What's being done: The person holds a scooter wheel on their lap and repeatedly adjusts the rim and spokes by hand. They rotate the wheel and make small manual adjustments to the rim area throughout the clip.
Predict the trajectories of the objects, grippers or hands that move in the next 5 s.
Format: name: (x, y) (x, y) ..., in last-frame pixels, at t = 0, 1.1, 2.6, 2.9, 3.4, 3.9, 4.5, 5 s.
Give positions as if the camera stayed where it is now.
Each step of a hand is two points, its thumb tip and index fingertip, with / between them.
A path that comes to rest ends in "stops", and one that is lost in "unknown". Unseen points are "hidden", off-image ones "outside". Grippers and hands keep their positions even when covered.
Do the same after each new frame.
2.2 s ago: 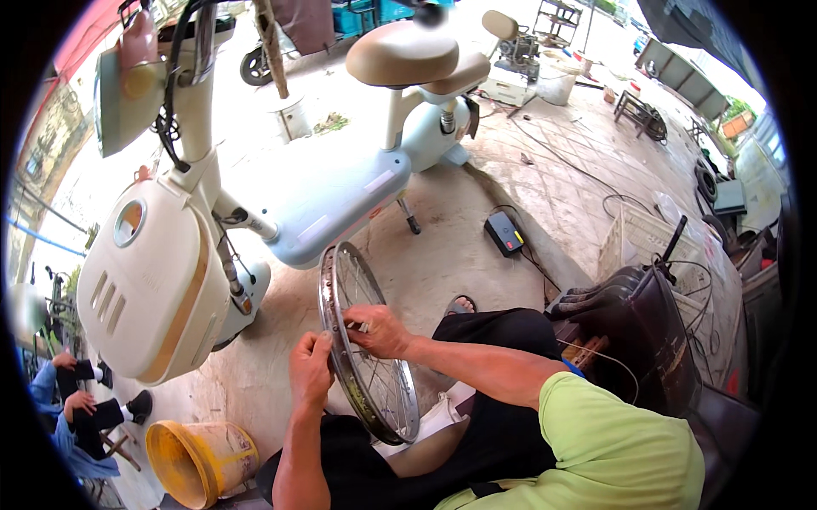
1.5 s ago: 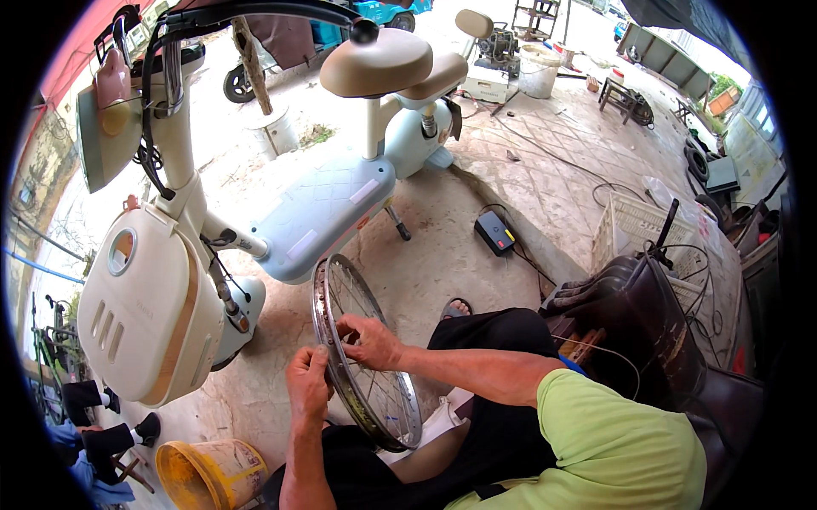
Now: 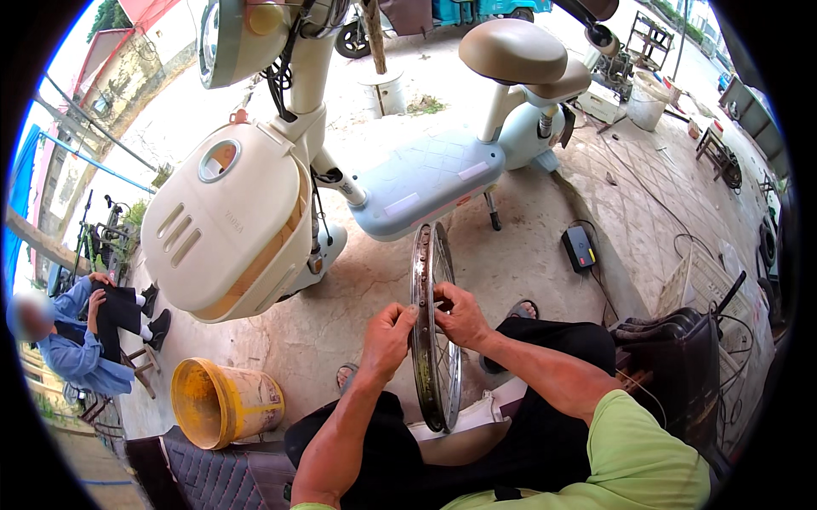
left hand: (412, 306)/(414, 325) (416, 305)/(418, 323) (424, 306)/(425, 322) (421, 305)/(427, 319) (417, 307)/(423, 319) (413, 310)/(420, 325) (415, 320)/(413, 309) (413, 314)/(414, 303)
right hand: (426, 306)/(427, 297) (433, 306)/(432, 298) (434, 302)/(436, 297) (434, 304)/(433, 298) (435, 307)/(430, 299) (432, 312)/(425, 306) (421, 317)/(421, 308) (419, 318)/(414, 308)

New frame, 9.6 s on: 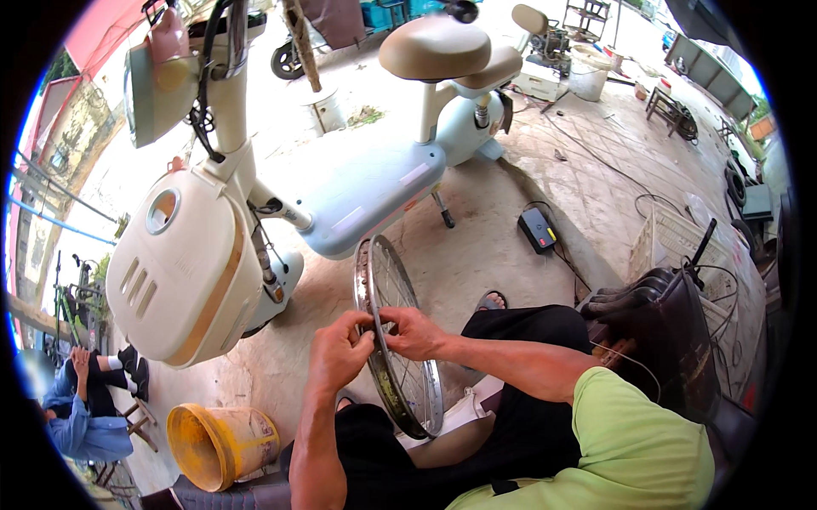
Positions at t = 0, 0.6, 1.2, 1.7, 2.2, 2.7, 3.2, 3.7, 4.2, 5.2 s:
spoked metal wheel rim: (398, 338) (404, 336) (403, 336) (403, 336) (403, 337) (397, 338) (389, 348) stops

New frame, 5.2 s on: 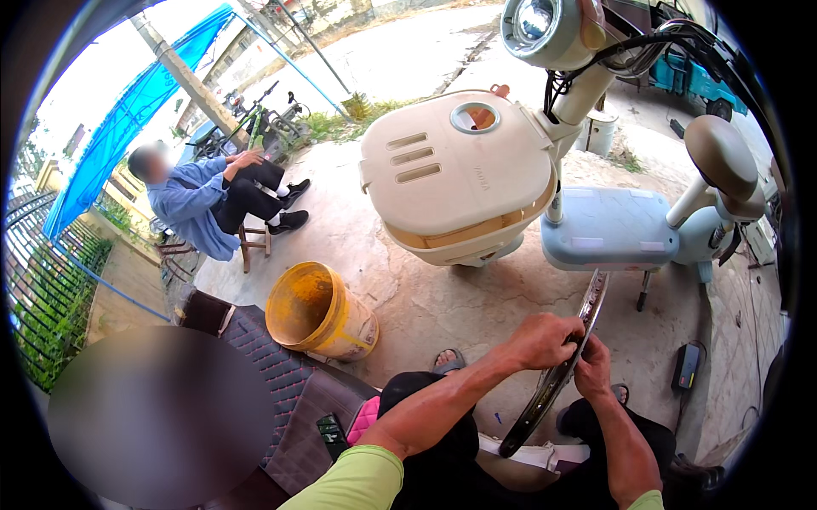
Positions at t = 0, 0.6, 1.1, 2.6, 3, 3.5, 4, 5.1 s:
spoked metal wheel rim: (560, 365) (562, 364) (563, 363) (562, 362) (564, 362) (564, 362) (570, 362) (581, 369)

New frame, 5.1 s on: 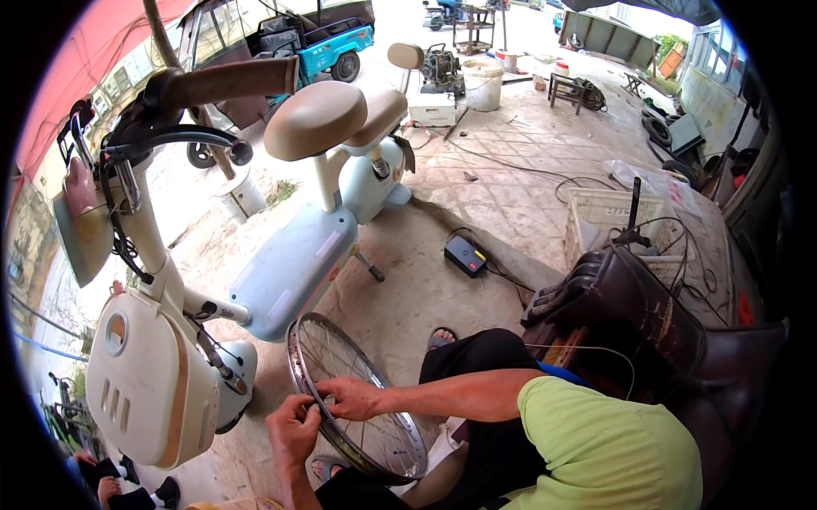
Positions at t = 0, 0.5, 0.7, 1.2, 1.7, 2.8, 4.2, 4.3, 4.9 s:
spoked metal wheel rim: (357, 399) (344, 403) (342, 405) (345, 400) stops
left hand: (314, 408)/(310, 402) (270, 397)/(279, 400) (296, 393)/(298, 401) (315, 391)/(312, 399) (314, 395)/(311, 403) (316, 395)/(315, 404) stops
right hand: (318, 409)/(310, 398) (324, 408)/(314, 398) (323, 405)/(314, 398) (321, 370)/(325, 359) (319, 374)/(321, 367) stops

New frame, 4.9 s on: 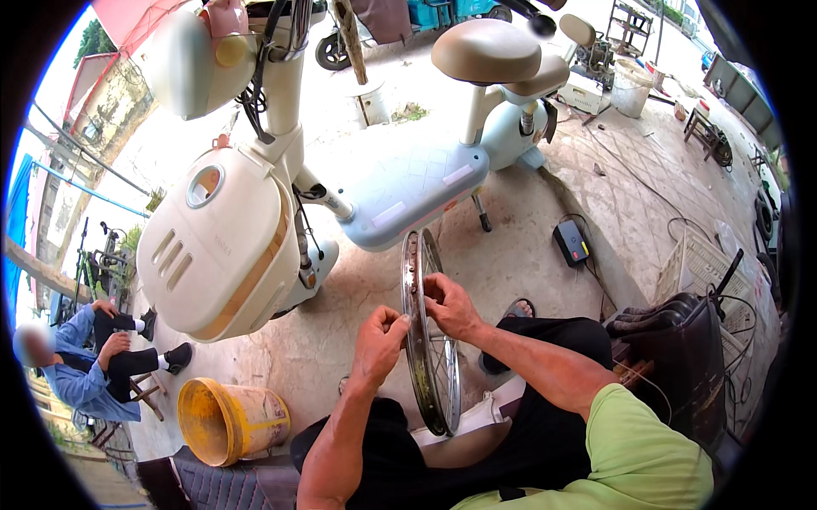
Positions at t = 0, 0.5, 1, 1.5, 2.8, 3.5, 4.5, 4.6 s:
left hand: (407, 315)/(404, 324) (408, 315)/(404, 324) (405, 315)/(402, 324) (403, 317)/(401, 327) (406, 318)/(404, 327) (411, 326)/(407, 305) (409, 309)/(408, 299) (409, 308)/(408, 298)
right hand: (419, 294)/(417, 288) (420, 293)/(416, 289) (417, 297)/(415, 289) (415, 297)/(412, 291) (420, 300)/(413, 294) (421, 311)/(412, 308) stops

